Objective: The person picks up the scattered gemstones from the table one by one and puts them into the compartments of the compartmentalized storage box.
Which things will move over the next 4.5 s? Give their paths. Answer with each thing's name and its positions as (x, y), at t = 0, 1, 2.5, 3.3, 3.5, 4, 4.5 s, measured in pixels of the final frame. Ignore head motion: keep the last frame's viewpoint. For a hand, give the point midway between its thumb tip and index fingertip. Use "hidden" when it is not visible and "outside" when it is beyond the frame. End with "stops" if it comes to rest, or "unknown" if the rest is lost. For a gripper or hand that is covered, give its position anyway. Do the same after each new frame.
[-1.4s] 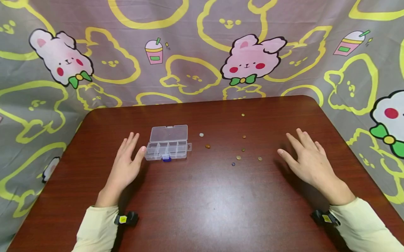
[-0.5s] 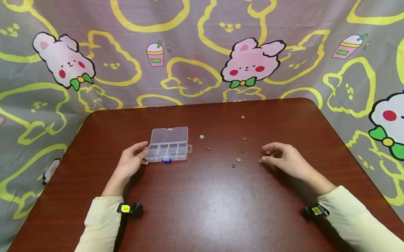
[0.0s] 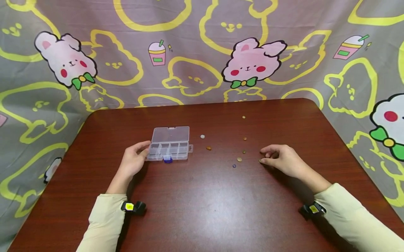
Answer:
small olive gemstone: (261, 161) (260, 160) (258, 161) (242, 157) (236, 155) (216, 151) (203, 150)
right hand: (261, 157) (260, 159) (259, 163) (243, 159) (237, 156) (217, 153) (204, 152)

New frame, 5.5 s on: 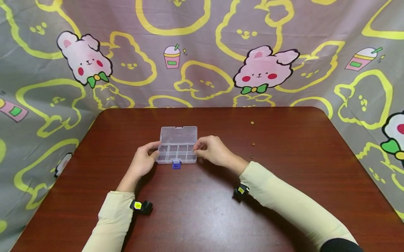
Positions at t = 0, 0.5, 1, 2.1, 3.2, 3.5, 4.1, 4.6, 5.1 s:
right hand: (194, 152) (182, 150) (173, 149) (162, 146) (170, 146) (179, 146) (198, 153) (214, 161) (234, 167)

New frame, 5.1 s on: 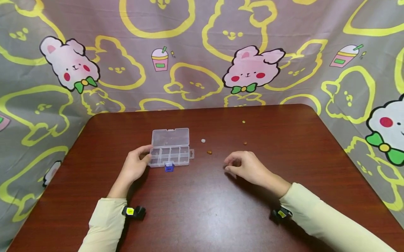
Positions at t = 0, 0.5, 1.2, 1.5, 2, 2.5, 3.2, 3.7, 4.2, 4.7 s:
small blue gemstone: hidden (235, 170) (235, 169) (235, 169) (235, 170) (236, 170) (232, 170) (224, 166) (215, 161) (205, 157)
right hand: (226, 167) (237, 171) (236, 171) (236, 171) (236, 172) (236, 173) (233, 172) (224, 167) (215, 163) (204, 159)

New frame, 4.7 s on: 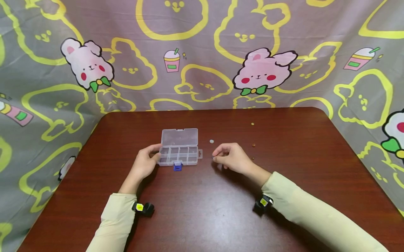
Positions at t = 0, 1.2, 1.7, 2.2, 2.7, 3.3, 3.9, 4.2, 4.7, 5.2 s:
small blue gemstone: (213, 157) (185, 150) (174, 147) (170, 147) (170, 147) hidden hidden hidden hidden hidden
right hand: (213, 159) (184, 150) (174, 148) (170, 147) (170, 147) (171, 147) (181, 150) (190, 155) (214, 163) (240, 171)

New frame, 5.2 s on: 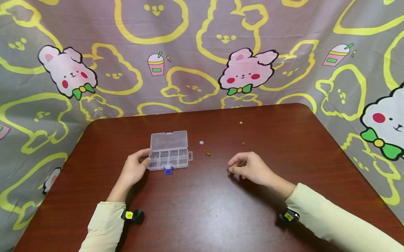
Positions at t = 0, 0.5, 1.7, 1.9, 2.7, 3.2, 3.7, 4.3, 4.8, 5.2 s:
round pale yellow gemstone: (238, 164) (238, 164) (238, 164) (238, 164) (238, 165) (236, 165) (228, 164) (216, 160) (203, 158) (194, 155)
right hand: (229, 170) (243, 169) (238, 166) (238, 166) (238, 167) (236, 167) (228, 166) (216, 162) (203, 160) (194, 157)

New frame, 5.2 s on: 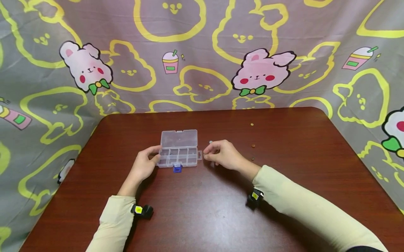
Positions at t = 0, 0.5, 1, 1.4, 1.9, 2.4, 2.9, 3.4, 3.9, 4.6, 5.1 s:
round pale yellow gemstone: (205, 155) (196, 151) (186, 149) (182, 149) (181, 149) (181, 148) (181, 149) (181, 153) stops
right hand: (204, 157) (195, 153) (185, 151) (181, 149) (180, 150) (180, 149) (180, 149) (182, 148) (190, 144) (209, 149) (216, 153)

